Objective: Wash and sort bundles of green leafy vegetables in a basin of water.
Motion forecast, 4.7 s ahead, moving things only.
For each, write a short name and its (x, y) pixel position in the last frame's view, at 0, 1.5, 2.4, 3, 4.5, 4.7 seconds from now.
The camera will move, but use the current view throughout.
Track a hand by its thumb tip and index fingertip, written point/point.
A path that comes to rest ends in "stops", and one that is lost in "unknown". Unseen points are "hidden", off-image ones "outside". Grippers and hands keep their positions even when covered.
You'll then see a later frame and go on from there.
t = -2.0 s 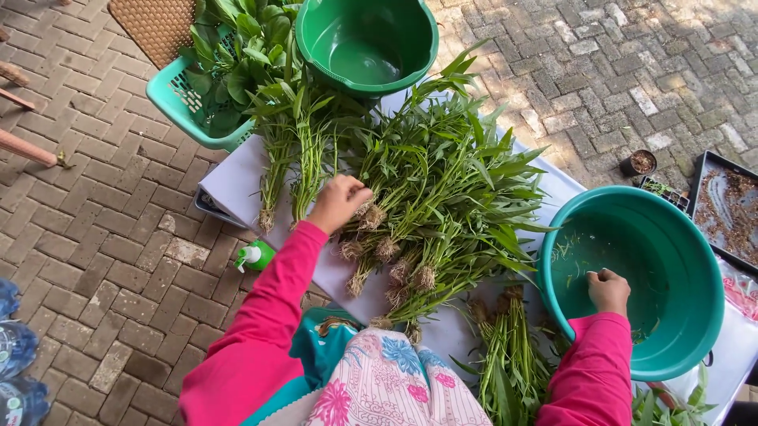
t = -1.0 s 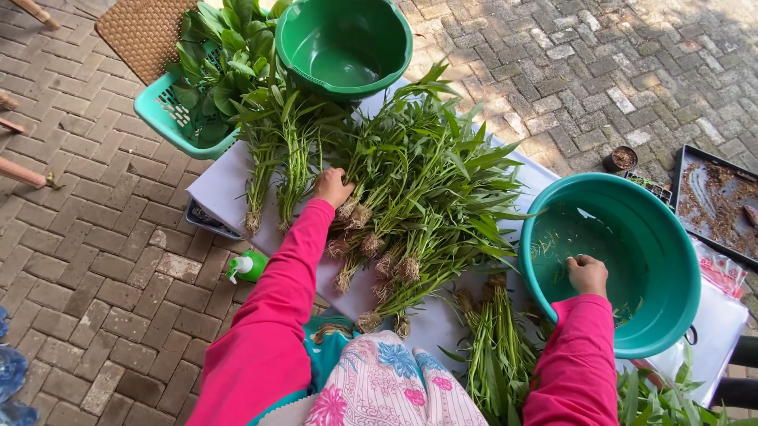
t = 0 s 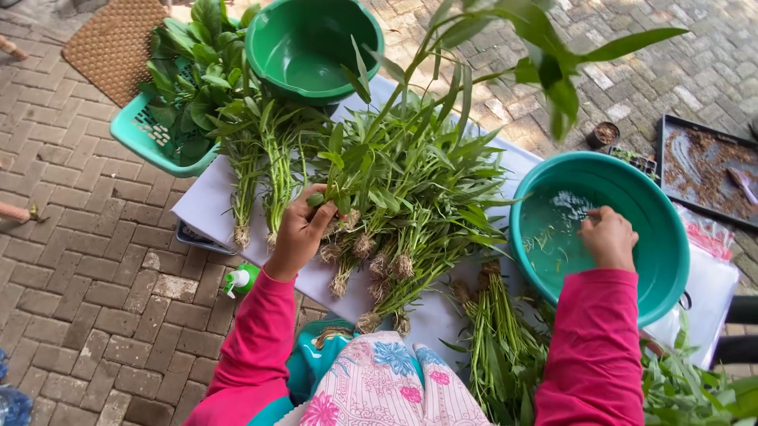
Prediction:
water spinach bundle with long broad leaves: (409, 89) (546, 186) (497, 137) (492, 115) (474, 145) (476, 143)
left hand: (334, 202)/(340, 200) (455, 235)/(455, 223) (477, 211)/(488, 195) (529, 205)/(537, 199) (510, 192)/(510, 178) (511, 192)/(512, 181)
right hand: (582, 219)/(590, 214) (500, 203)/(506, 203) (545, 237)/(541, 232) (559, 197)/(553, 204) (533, 213)/(539, 215) (524, 205)/(524, 212)

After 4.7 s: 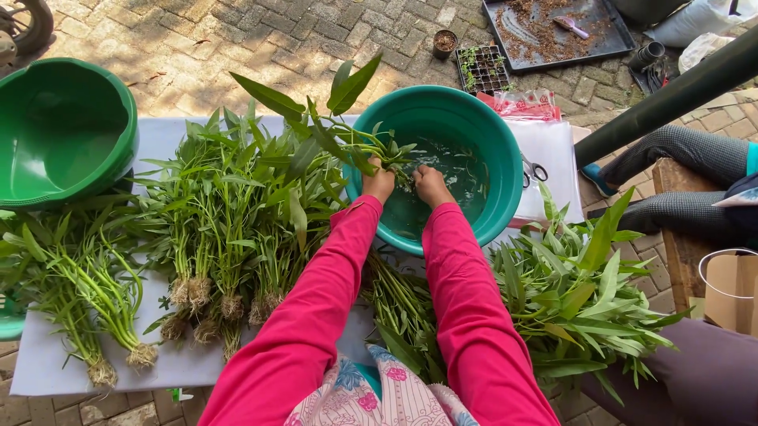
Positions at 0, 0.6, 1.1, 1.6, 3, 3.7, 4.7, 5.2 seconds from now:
right hand: (411, 171)/(416, 176) (411, 173)/(417, 180) (414, 174)/(419, 176) (407, 186)/(405, 178) (407, 185)/(405, 182) (412, 185)/(404, 176) (416, 180)/(408, 177) (407, 186)/(407, 178)

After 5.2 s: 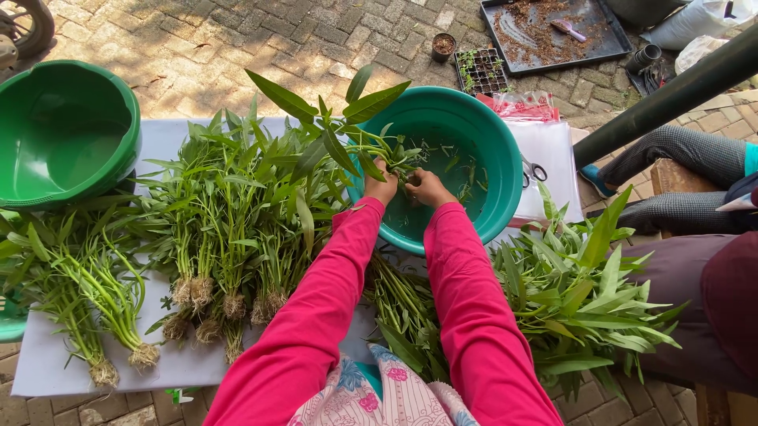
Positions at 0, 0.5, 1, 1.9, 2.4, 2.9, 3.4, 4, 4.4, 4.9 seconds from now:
water spinach bundle with long broad leaves: (349, 135) (355, 132) (358, 133) (353, 138) (354, 138) (353, 143) (349, 154) (344, 148) (342, 137) (348, 129)
left hand: (397, 169)/(392, 156) (398, 171)/(391, 158) (401, 173)/(393, 159) (402, 175)/(398, 161) (400, 175)/(394, 162) (400, 170)/(391, 157) (401, 170)/(398, 158) (412, 172)/(408, 161) (401, 164)/(400, 159) (397, 165)/(399, 161)
right hand: (406, 186)/(407, 178) (407, 188)/(410, 174) (408, 189)/(411, 178) (410, 192)/(412, 179) (409, 190)/(413, 175) (427, 185)/(430, 171) (415, 171)/(416, 169) (417, 171)/(414, 175) (412, 172)/(416, 176) (410, 178)/(413, 179)

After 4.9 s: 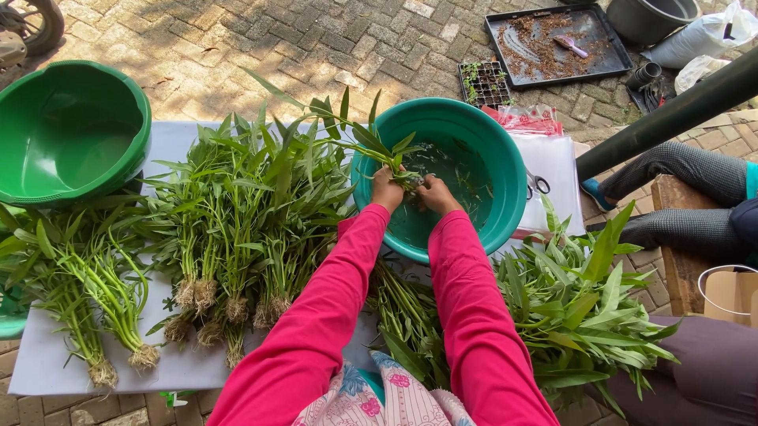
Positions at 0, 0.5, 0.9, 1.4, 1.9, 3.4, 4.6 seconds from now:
water spinach bundle with long broad leaves: (353, 137) (354, 136) (352, 138) (350, 148) (338, 164) (56, 223) (59, 274)
left hand: (400, 173)/(402, 168) (400, 174)/(402, 169) (400, 176)/(402, 170) (401, 168)/(399, 165) (406, 165)/(401, 159) (183, 214)/(160, 200) (156, 266)/(128, 262)
right hand: (412, 186)/(416, 187) (415, 187)/(418, 185) (429, 178)/(426, 174) (425, 184)/(422, 174) (404, 187)/(410, 170) (439, 172)/(443, 171) (437, 178)/(442, 175)

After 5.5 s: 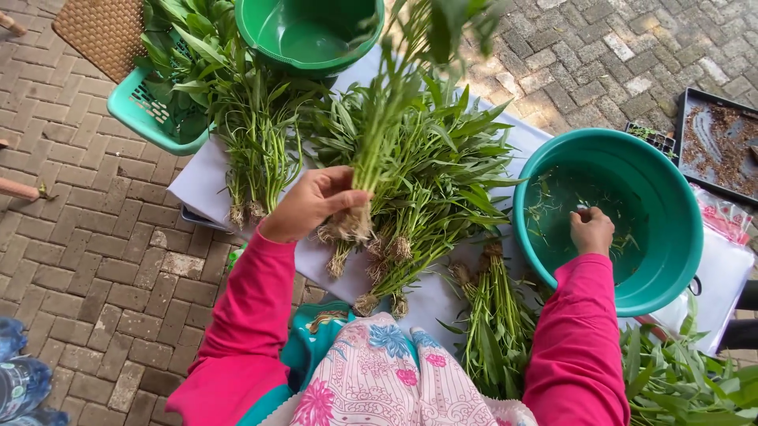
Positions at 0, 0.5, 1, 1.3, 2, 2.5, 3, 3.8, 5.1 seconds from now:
water spinach bundle with narrow leaves: (391, 101) (529, 101) (518, 108) (503, 116) (540, 130) (536, 127) (530, 126) stops
left hand: (362, 193)/(371, 184) (541, 200)/(541, 182) (546, 169)/(541, 172) (526, 177)/(516, 178) (525, 188)/(520, 176) (521, 186)/(521, 173) stops
right hand: (574, 213)/(580, 212) (568, 198)/(563, 193) (540, 197)/(553, 186) (541, 199)/(557, 187) (546, 201)/(551, 192) (538, 199)/(539, 196) (554, 213)/(562, 213) (534, 203)/(540, 202) (553, 195)/(556, 191)

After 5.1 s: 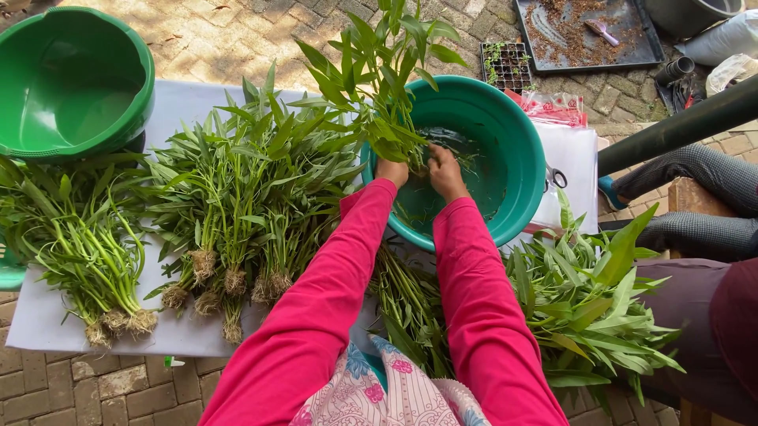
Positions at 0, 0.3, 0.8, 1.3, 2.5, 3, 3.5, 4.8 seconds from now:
water spinach bundle with narrow leaves: (385, 95) (385, 95) (386, 86) (394, 92) (359, 83) (373, 94) (376, 101) (378, 90)
left hand: (405, 155)/(400, 141) (405, 157)/(400, 151) (410, 146)/(406, 141) (412, 148)/(402, 139) (405, 137)/(394, 133) (415, 147)/(406, 143) (413, 161)/(401, 161) (426, 150)/(414, 131)
right hand: (431, 156)/(433, 151) (427, 166)/(425, 157) (424, 168)/(424, 176) (406, 184)/(417, 186) (445, 170)/(447, 165) (415, 174)/(422, 168) (416, 187)/(428, 177) (426, 160)/(432, 163)

